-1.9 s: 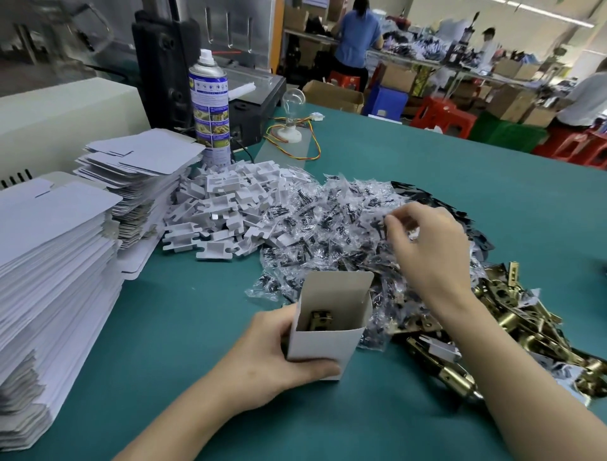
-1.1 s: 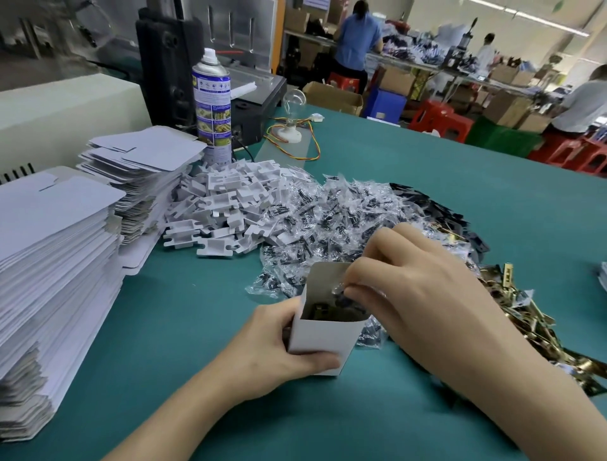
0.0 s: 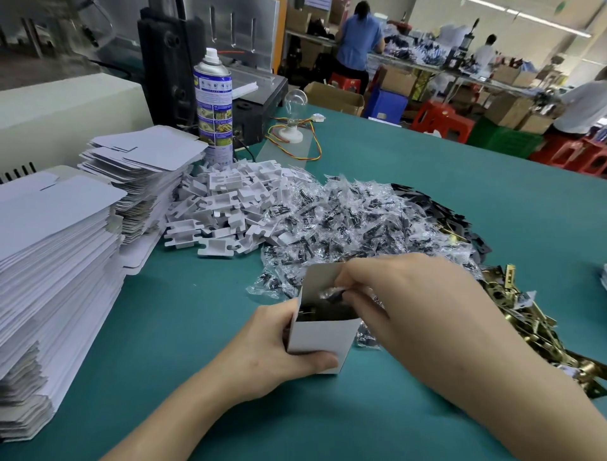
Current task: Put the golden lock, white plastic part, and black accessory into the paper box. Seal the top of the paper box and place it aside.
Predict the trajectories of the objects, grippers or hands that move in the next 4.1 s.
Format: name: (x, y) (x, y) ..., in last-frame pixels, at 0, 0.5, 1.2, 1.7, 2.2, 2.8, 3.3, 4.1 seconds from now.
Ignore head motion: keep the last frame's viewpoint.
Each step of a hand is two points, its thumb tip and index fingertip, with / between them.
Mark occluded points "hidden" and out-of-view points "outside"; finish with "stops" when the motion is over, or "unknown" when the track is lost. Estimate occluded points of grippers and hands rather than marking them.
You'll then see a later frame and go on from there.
left hand: (335, 360)/(331, 331) (334, 360)/(326, 336) (319, 318)/(288, 274) (323, 335)/(308, 303) (319, 316)/(311, 309) (323, 316)/(312, 305) (324, 324)/(310, 283) (329, 316)/(328, 262)
right hand: (340, 285)/(339, 282) (319, 298)/(336, 300) (362, 312)/(361, 283) (358, 325)/(347, 313) (397, 286)/(382, 286) (355, 297)/(329, 288) (357, 306)/(333, 286) (346, 303)/(333, 286)

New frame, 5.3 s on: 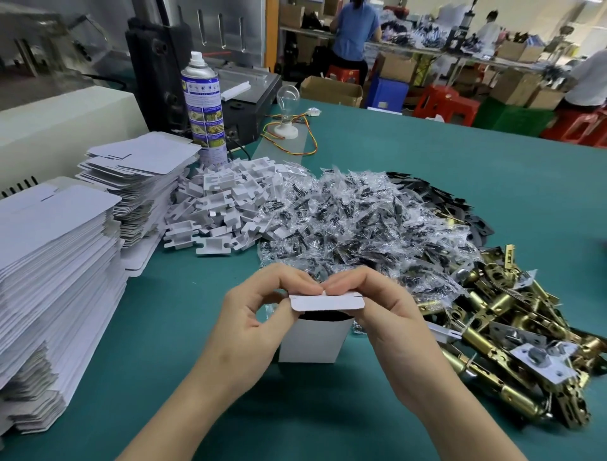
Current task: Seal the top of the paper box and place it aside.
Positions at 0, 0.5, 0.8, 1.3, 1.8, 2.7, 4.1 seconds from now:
left hand: (304, 295)/(317, 295) (297, 314)/(313, 298) (302, 294)/(315, 289) (300, 300)/(309, 291) (302, 307)/(309, 300) (308, 322)/(321, 304) (296, 300)/(295, 273)
right hand: (336, 302)/(331, 301) (341, 314)/(327, 301) (341, 301)/(328, 289) (342, 311)/(325, 288) (343, 314)/(330, 295) (339, 327)/(342, 315) (324, 366)/(335, 305)

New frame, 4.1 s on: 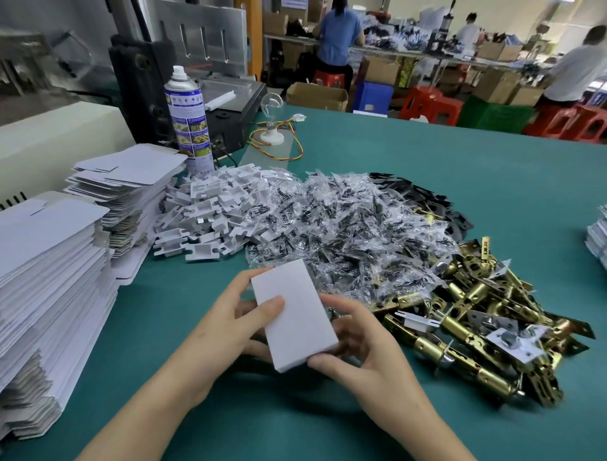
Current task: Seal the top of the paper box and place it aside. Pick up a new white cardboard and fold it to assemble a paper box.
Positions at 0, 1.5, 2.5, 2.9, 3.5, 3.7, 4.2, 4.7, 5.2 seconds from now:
small white paper box: (294, 315) (485, 218) (473, 216) (466, 214) (470, 217) stops
white cardboard box blank: (134, 163) (134, 163) (134, 163) (134, 163) (134, 163) (134, 163) (115, 164) (169, 101) (313, 252)
left hand: (280, 298)/(279, 273) (383, 274)/(391, 259) (376, 284)/(388, 282) (373, 284)/(381, 280) (233, 188)/(225, 177) (189, 160)/(170, 151) (148, 173)/(157, 150) (137, 108)/(147, 93) (293, 262)/(296, 247)
right hand: (309, 359)/(317, 301) (469, 230)/(500, 225) (461, 233)/(489, 220) (454, 237)/(480, 220) (271, 275)/(281, 246) (256, 296)/(266, 264) (256, 289)/(265, 267) (258, 287)/(268, 258) (333, 259)/(347, 231)

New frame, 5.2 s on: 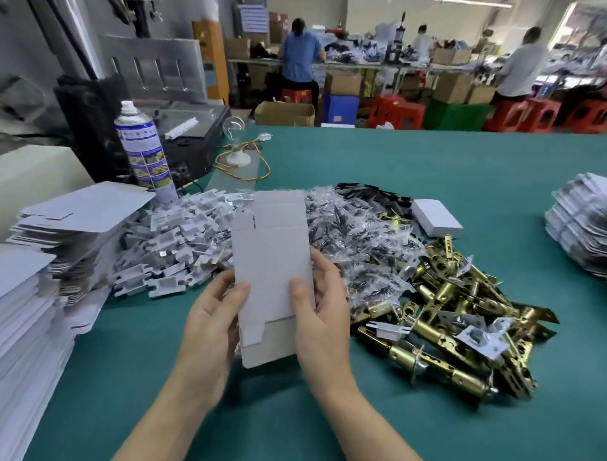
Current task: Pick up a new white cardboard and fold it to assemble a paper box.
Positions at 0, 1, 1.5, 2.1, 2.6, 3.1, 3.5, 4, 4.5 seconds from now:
white cardboard box blank: (272, 276) (258, 308) (280, 313) (257, 325) (251, 322) (257, 319) (261, 303) (258, 301) (281, 298)
left hand: (251, 289)/(255, 272) (236, 269)/(246, 244) (275, 273)/(284, 253) (245, 271)/(261, 266) (242, 270)/(241, 276) (256, 277)/(226, 237) (262, 282)/(261, 263) (267, 284)/(259, 264) (261, 273)/(259, 253)
right hand: (294, 279)/(305, 249) (237, 324)/(240, 278) (274, 307)/(243, 304) (242, 338)/(243, 292) (242, 335)/(250, 290) (250, 318)/(250, 292) (252, 314)/(264, 273) (256, 306)/(255, 276) (290, 279)/(272, 272)

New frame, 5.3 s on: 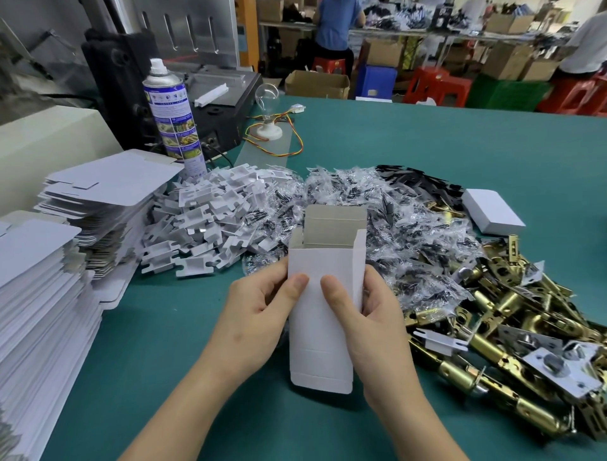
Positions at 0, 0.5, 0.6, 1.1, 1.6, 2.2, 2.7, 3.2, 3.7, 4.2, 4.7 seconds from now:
white cardboard box blank: (325, 299) (330, 294) (329, 303) (322, 344) (321, 352) (321, 359) (328, 353) (337, 367) (337, 367) (336, 369) (331, 371)
left hand: (301, 276)/(319, 266) (306, 277)/(287, 212) (307, 281)/(293, 216) (307, 281)/(315, 274) (316, 288)/(327, 282) (319, 294)/(324, 274) (302, 280)/(319, 265) (301, 290)/(317, 277) (297, 288)/(312, 280) (304, 290)/(310, 286) (305, 288)/(301, 290)
right hand: (324, 280)/(325, 270) (337, 280)/(378, 216) (339, 280)/(364, 223) (366, 258)/(356, 241) (353, 266)/(336, 255) (350, 295)/(335, 279) (317, 291)/(316, 269) (317, 303)/(313, 269) (320, 301)/(304, 275) (314, 310)/(305, 277) (306, 312)/(299, 277)

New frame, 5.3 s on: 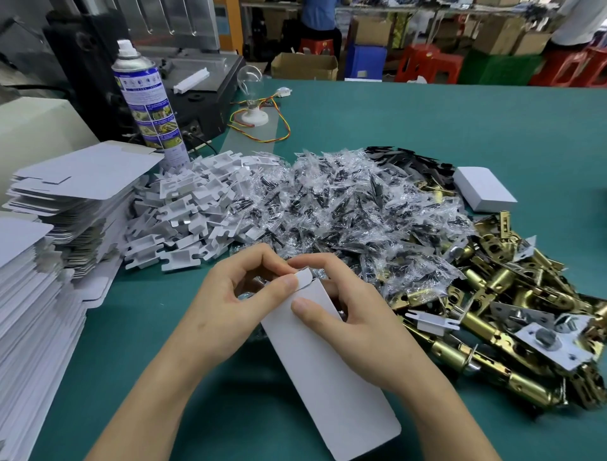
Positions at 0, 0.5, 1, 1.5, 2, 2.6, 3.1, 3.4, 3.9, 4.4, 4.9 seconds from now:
white cardboard box blank: (327, 361) (328, 363) (326, 366) (327, 368) (328, 369) (329, 370) (329, 371) (329, 369) (285, 302) (277, 296) (275, 297)
left hand: (294, 280)/(291, 284) (296, 281)/(295, 279) (299, 279)/(287, 285) (299, 284)/(290, 289) (301, 283)/(290, 291) (300, 281)/(290, 289) (305, 284)/(290, 290) (304, 280)/(296, 289) (286, 264)/(278, 264) (261, 258)/(261, 242) (254, 258)/(253, 250)
right hand: (298, 301)/(291, 264) (297, 302)/(290, 264) (289, 307)/(285, 265) (292, 307)/(287, 270) (292, 312)/(303, 293) (293, 308)/(299, 281) (290, 313)/(303, 294) (281, 304)/(315, 291) (249, 343)/(288, 256) (253, 342)/(286, 251) (247, 350)/(283, 248)

